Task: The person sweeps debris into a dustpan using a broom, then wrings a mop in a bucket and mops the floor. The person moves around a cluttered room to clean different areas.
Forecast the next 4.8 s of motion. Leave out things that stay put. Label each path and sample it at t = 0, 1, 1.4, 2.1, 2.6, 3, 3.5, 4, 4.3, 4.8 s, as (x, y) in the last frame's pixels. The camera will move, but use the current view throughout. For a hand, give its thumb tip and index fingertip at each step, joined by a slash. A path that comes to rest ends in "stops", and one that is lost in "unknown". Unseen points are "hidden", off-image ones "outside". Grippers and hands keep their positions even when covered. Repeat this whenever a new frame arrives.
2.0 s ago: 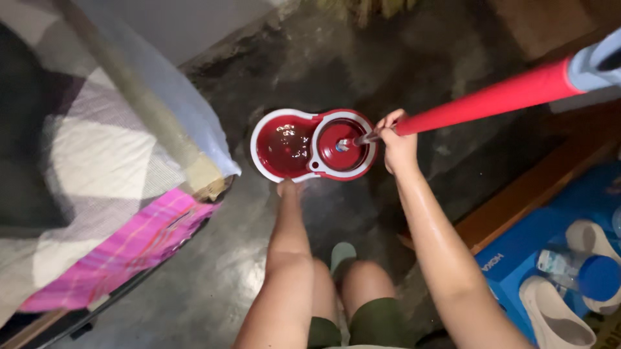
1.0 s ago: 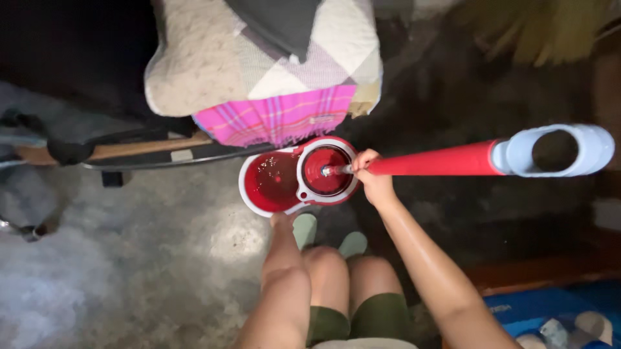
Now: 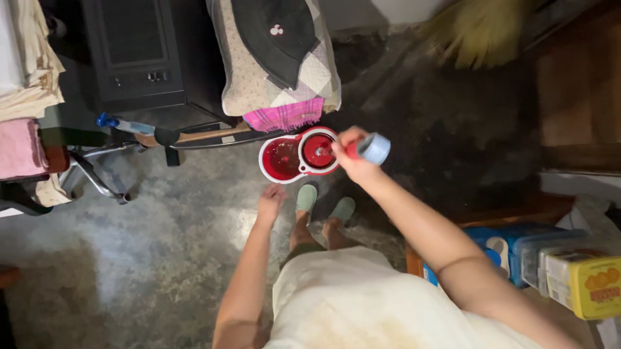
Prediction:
red spin mop: (347, 149) (331, 167) (358, 144) (418, 137) (420, 127) (440, 130) (454, 131) (465, 109) (451, 105) (417, 129)
left hand: (283, 189)/(283, 180) (337, 167)/(341, 159) (356, 153)/(355, 140) (416, 154)/(420, 129) (434, 146)/(422, 128) (407, 123)/(402, 112) (401, 132)/(397, 121) (441, 123)/(439, 104) (468, 118)/(476, 76) (426, 143)/(434, 136)
right hand: (337, 147)/(349, 147) (324, 169)/(330, 168) (364, 156)/(366, 141) (429, 130)/(437, 121) (423, 148)/(433, 121) (411, 127)/(412, 130) (434, 124)/(434, 131) (446, 104)/(448, 113) (429, 96)/(426, 93) (462, 139)/(445, 139)

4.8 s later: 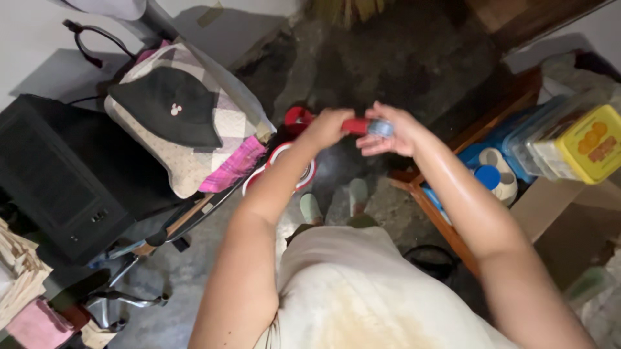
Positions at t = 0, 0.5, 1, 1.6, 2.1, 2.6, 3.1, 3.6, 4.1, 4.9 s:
red spin mop: (335, 124) (365, 127) (360, 134) (294, 115) (351, 158) (287, 133) (324, 166) (341, 163) (310, 99) (334, 115)
left hand: (351, 130)/(353, 120) (388, 132)/(393, 129) (364, 153)/(360, 140) (348, 199)/(340, 193) (329, 195)/(324, 185) (277, 238)/(274, 231) (301, 228)/(301, 221) (306, 201)/(305, 194) (314, 199)/(311, 193) (282, 176)/(281, 169)
right hand: (374, 112)/(364, 117) (419, 137)/(405, 128) (415, 141)/(404, 138) (330, 121)/(320, 117) (404, 186)/(396, 171) (318, 156)/(314, 152) (363, 200)/(361, 189) (383, 204)/(381, 193) (348, 135)/(344, 125) (362, 164)/(362, 155)

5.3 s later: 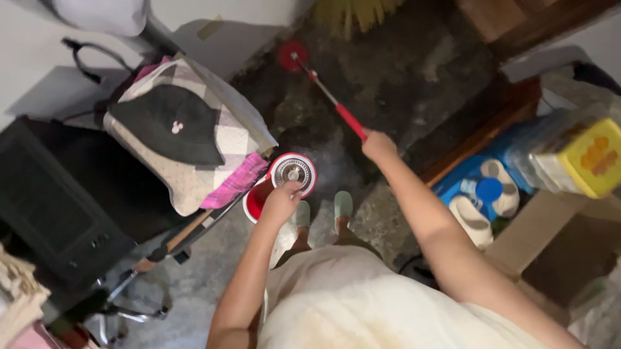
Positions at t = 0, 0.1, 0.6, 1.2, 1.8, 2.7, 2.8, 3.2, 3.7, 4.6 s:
red spin mop: (331, 97) (342, 119) (369, 153) (369, 70) (397, 101) (339, 181) (334, 198) (336, 253) (337, 283) (343, 251)
left hand: (301, 192)/(300, 184) (307, 184)/(307, 176) (317, 177)/(319, 170) (345, 141)/(343, 134) (360, 123)/(358, 116) (289, 201)/(293, 194) (282, 213)/(285, 206) (289, 268)/(293, 261) (303, 302)/(308, 293) (317, 247)/(330, 235)
right hand: (364, 139)/(362, 130) (372, 166)/(373, 163) (399, 216)/(399, 202) (401, 117)/(397, 109) (428, 154)/(425, 145) (353, 242)/(355, 228) (344, 265)/(347, 250) (350, 320)/(353, 314) outside/(335, 342) (318, 314)/(327, 303)

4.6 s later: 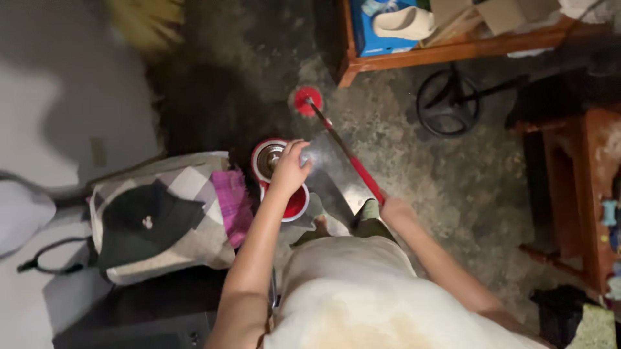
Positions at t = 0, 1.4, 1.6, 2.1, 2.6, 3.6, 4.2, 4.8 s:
red spin mop: (343, 148) (345, 98) (344, 46) outside outside outside outside outside
left hand: (310, 161)/(307, 143) (313, 116)/(310, 102) (307, 93)/(304, 82) outside outside outside outside outside
right hand: (381, 202)/(379, 190) (370, 152)/(371, 140) (365, 100)/(367, 91) outside (382, 44)/(381, 33) (331, 16)/(328, 8) outside outside

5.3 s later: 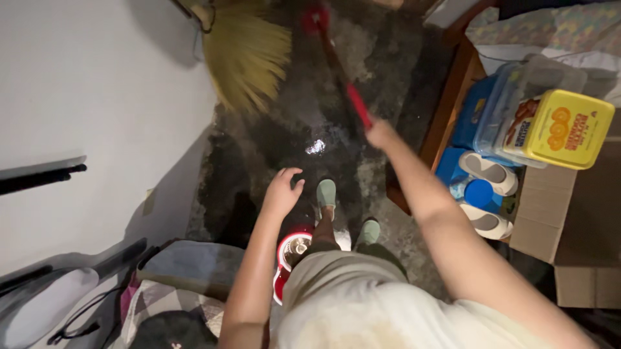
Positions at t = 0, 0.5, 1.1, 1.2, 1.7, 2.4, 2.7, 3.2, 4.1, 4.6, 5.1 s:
red spin mop: (344, 78) (350, 145) (322, 86) (319, 76) (356, 175) (351, 198) (350, 202) (387, 218) (404, 209) (398, 285) (441, 208)
left hand: (303, 180)/(299, 169) (313, 187)/(311, 176) (297, 196)/(293, 186) (293, 201)/(288, 191) (344, 239)/(340, 228) (345, 267)/(339, 256) (341, 271)/(335, 260) (382, 269)/(378, 257) (366, 315)/(365, 303) (366, 320)/(366, 309) (384, 292)/(383, 280)
right hand: (365, 127)/(364, 112) (384, 209)/(379, 189) (349, 135)/(347, 121) (347, 123)/(343, 108) (397, 230)/(390, 210) (402, 245)/(390, 228) (398, 248)/(387, 229) (436, 267)/(425, 249) (419, 262)/(419, 259) (380, 343)/(388, 320) (428, 265)/(430, 248)

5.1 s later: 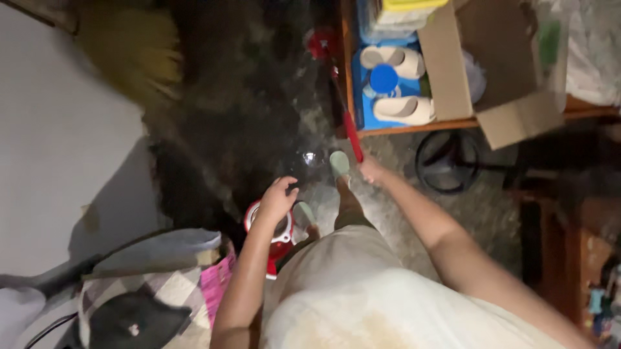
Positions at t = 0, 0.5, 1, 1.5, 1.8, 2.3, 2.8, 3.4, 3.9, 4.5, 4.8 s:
red spin mop: (343, 102) (333, 14) (339, 106) (350, 212) (379, 255) (431, 309) (405, 282) (414, 326) (421, 216) (427, 303) (436, 242)
left hand: (297, 189)/(294, 179) (315, 147)/(310, 139) (313, 207)/(308, 196) (320, 306)/(318, 294) (352, 331)/(354, 317) outside outside outside (396, 348)/(400, 335) (402, 338)/(410, 331) (369, 341)/(374, 330)
right hand: (356, 162)/(354, 147) (345, 63)/(341, 48) (350, 151)/(350, 143) (370, 260)/(367, 247) (408, 297)/(403, 281) outside/(456, 340) (424, 327)/(422, 321) outside (435, 260)/(432, 257) outside (428, 296)/(429, 290)

